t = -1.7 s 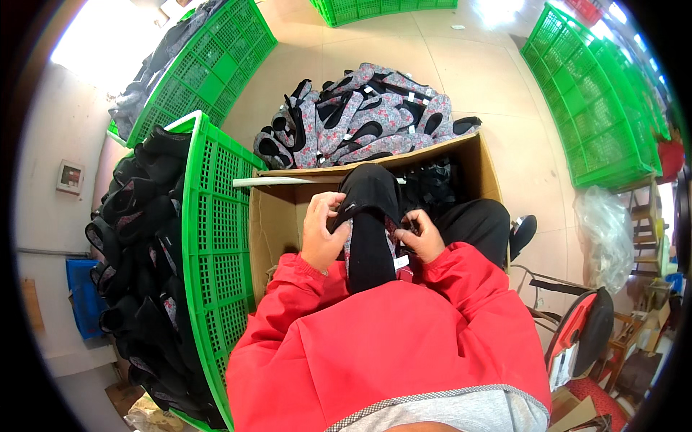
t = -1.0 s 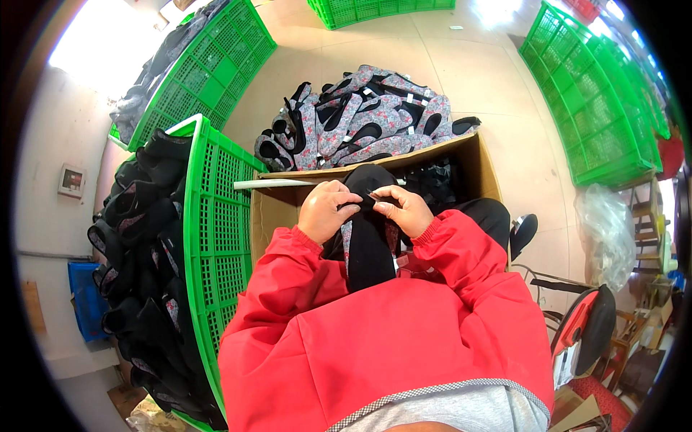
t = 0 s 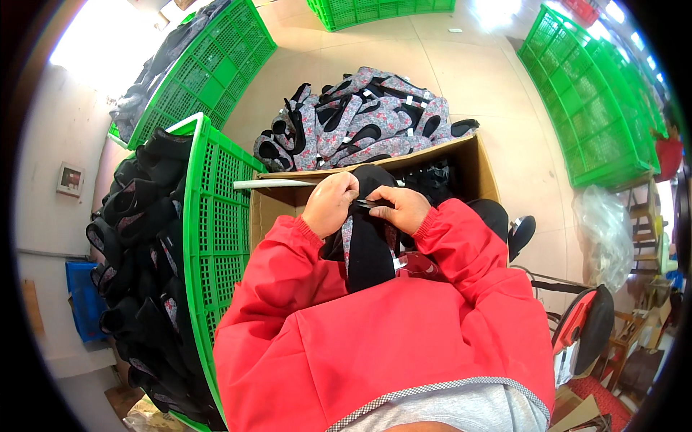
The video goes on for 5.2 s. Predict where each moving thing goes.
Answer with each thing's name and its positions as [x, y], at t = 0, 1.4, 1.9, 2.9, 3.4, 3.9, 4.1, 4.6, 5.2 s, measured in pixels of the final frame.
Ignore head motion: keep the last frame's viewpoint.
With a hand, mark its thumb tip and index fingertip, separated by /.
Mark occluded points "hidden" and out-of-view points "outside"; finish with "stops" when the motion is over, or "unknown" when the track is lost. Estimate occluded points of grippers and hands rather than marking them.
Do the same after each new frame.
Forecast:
black shoe upper with floral lining: [369, 244] [372, 243] [372, 240] [400, 233] [398, 228] [387, 217] [386, 217] [381, 212] [379, 217]
small black thread snips: [370, 204] [397, 211] [419, 227] [426, 247] [415, 209] [409, 183] [409, 184] [412, 198] [408, 198]
left hand: [354, 192]/[352, 190] [354, 231]/[352, 222] [378, 225]/[375, 210] [398, 222]/[394, 225] [384, 220]/[377, 219] [386, 238]/[369, 227] [382, 251]/[367, 242] [378, 237]/[375, 227] [391, 232]/[380, 203]
right hand: [373, 212]/[372, 201] [383, 221]/[386, 202] [408, 237]/[404, 217] [415, 256]/[419, 240] [398, 221]/[401, 211] [388, 196]/[386, 192] [388, 195]/[386, 190] [384, 198]/[390, 192] [398, 198]/[387, 192]

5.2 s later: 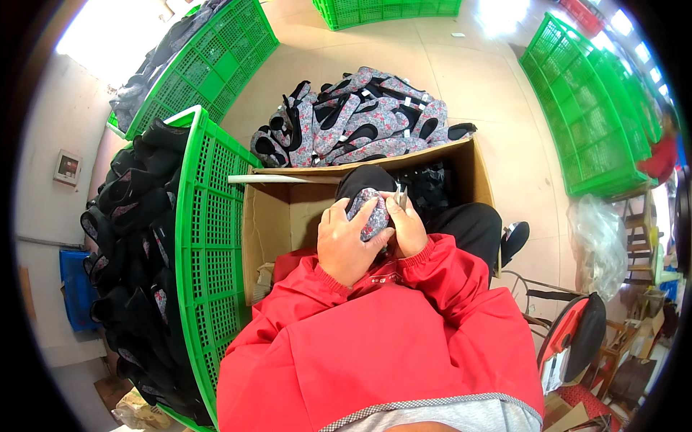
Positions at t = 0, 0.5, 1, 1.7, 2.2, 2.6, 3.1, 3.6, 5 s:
black shoe upper with floral lining: [370, 216] [367, 219] [372, 214] [366, 197] [367, 210] [373, 210] [369, 234] [364, 224] [352, 238]
small black thread snips: [400, 198] [400, 206] [395, 210] [385, 201] [389, 220] [415, 223] [413, 230] [413, 215] [410, 216]
left hand: [381, 231]/[372, 201] [369, 241]/[372, 216] [366, 224]/[373, 205] [355, 168]/[354, 168] [360, 184]/[358, 176] [327, 178]/[324, 161] [334, 176]/[337, 158] [312, 174]/[312, 168] [368, 247]/[344, 212]
right hand: [390, 197]/[379, 191] [389, 213]/[398, 201] [379, 222]/[388, 216] [368, 212]/[376, 210] [373, 231]/[375, 223] [393, 234]/[390, 218] [400, 242]/[399, 237] [419, 213]/[411, 208] [393, 232]/[387, 223]

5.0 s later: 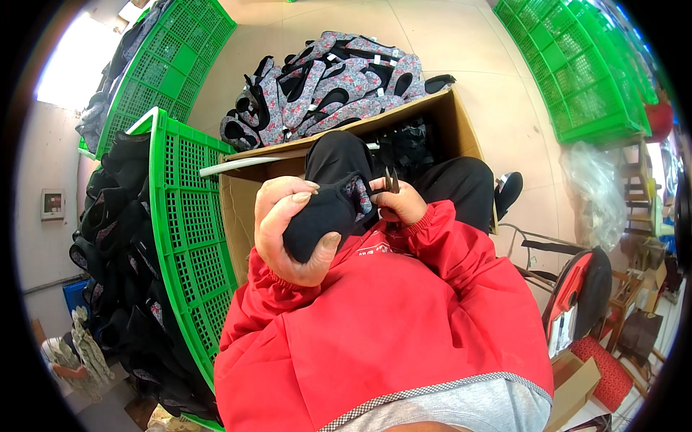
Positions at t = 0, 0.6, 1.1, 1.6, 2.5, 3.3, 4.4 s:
black shoe upper with floral lining: [328, 216] [332, 214] [330, 213] [325, 214] [373, 188] [360, 194] [255, 195]
small black thread snips: [391, 180] [382, 185] [381, 188] [383, 186] hidden [433, 164] [411, 179]
left hand: [340, 229]/[303, 195] [345, 230]/[311, 193] [343, 233]/[304, 193] [335, 237]/[293, 197] [332, 200]/[310, 173] [309, 203]/[303, 185] [219, 215]/[222, 208]
right hand: [375, 200]/[367, 191] [364, 189]/[367, 192] [357, 204]/[364, 193] [363, 194]/[367, 190] [435, 161]/[411, 166] [411, 181]/[408, 164] [417, 159]/[408, 165]

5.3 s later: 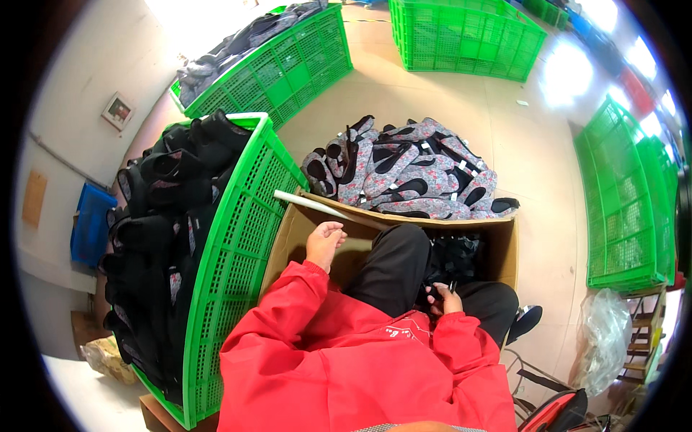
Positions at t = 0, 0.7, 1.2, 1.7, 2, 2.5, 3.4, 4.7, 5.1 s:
small black thread snips: [446, 291] [444, 292] [443, 290] [459, 288] [444, 295] [435, 299] [429, 300] [421, 294] [422, 293]
grey floral inside-out shoe upper: [355, 158] [354, 163] [360, 164] [407, 234] [388, 298] [370, 316] [374, 318] stops
left hand: [339, 231]/[340, 226] [350, 195]/[346, 185] [354, 187]/[350, 186] [378, 261]/[370, 258] [359, 328]/[353, 323] [394, 297]/[398, 283] [426, 291]/[424, 292] [430, 280]/[426, 281] [430, 281]/[427, 282]
right hand: [441, 286]/[437, 283] [438, 287]/[433, 287] [435, 288]/[430, 285] [450, 284]/[449, 274] [426, 296]/[431, 278] [414, 299]/[421, 285] [413, 301]/[419, 293] [426, 295]/[422, 303] [426, 294]/[422, 301]

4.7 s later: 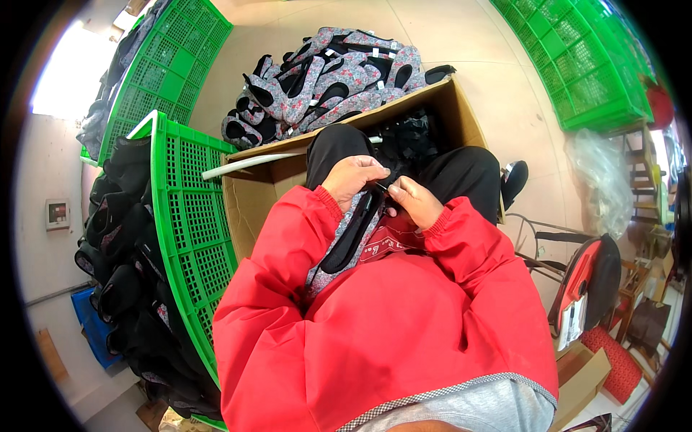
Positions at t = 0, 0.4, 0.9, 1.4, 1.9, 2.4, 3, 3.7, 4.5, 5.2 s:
small black thread snips: [384, 189] [384, 188] [387, 185] [396, 195] [395, 210] [383, 219] [382, 217] [393, 205] [381, 211] [380, 208]
left hand: [386, 171]/[382, 173] [387, 172]/[385, 174] [384, 165]/[384, 167] [360, 186]/[359, 179] [368, 201]/[365, 201] [361, 200]/[361, 200] [365, 204]/[364, 204] [318, 168]/[319, 165] [365, 197]/[369, 187] [361, 196]/[365, 186]
right hand: [389, 188]/[391, 198] [389, 186]/[390, 196] [394, 184]/[392, 192] [404, 190]/[404, 205] [402, 200]/[393, 211] [392, 210]/[377, 218] [388, 208]/[378, 217] [404, 206]/[392, 207] [381, 217]/[382, 208] [381, 214]/[380, 205]

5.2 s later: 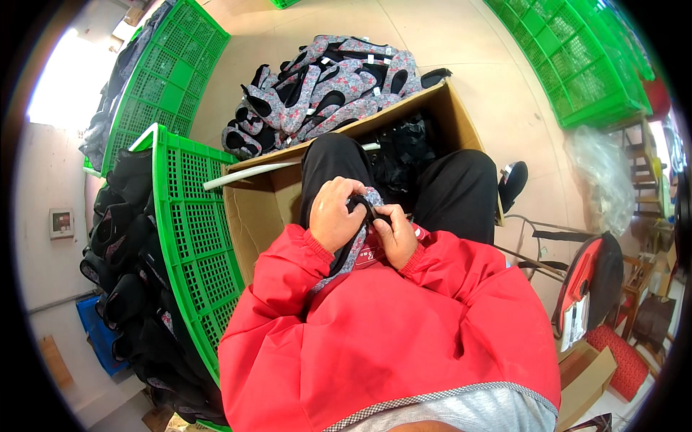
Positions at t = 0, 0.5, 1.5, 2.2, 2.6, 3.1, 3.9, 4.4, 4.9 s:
small black thread snips: [376, 215] [379, 214] [366, 208] [364, 203] [365, 206] [365, 204] [360, 208] stops
left hand: [357, 204]/[360, 194] [346, 203]/[344, 198] [349, 220]/[348, 223] [345, 209]/[343, 197] [339, 206]/[340, 198] [347, 209]/[349, 201] [341, 212]/[336, 213] stops
right hand: [377, 221]/[376, 212] [387, 208]/[379, 204] [374, 199]/[372, 212] [377, 198]/[373, 212] [375, 197]/[372, 211] [375, 197]/[371, 209] [371, 204]/[368, 216] stops

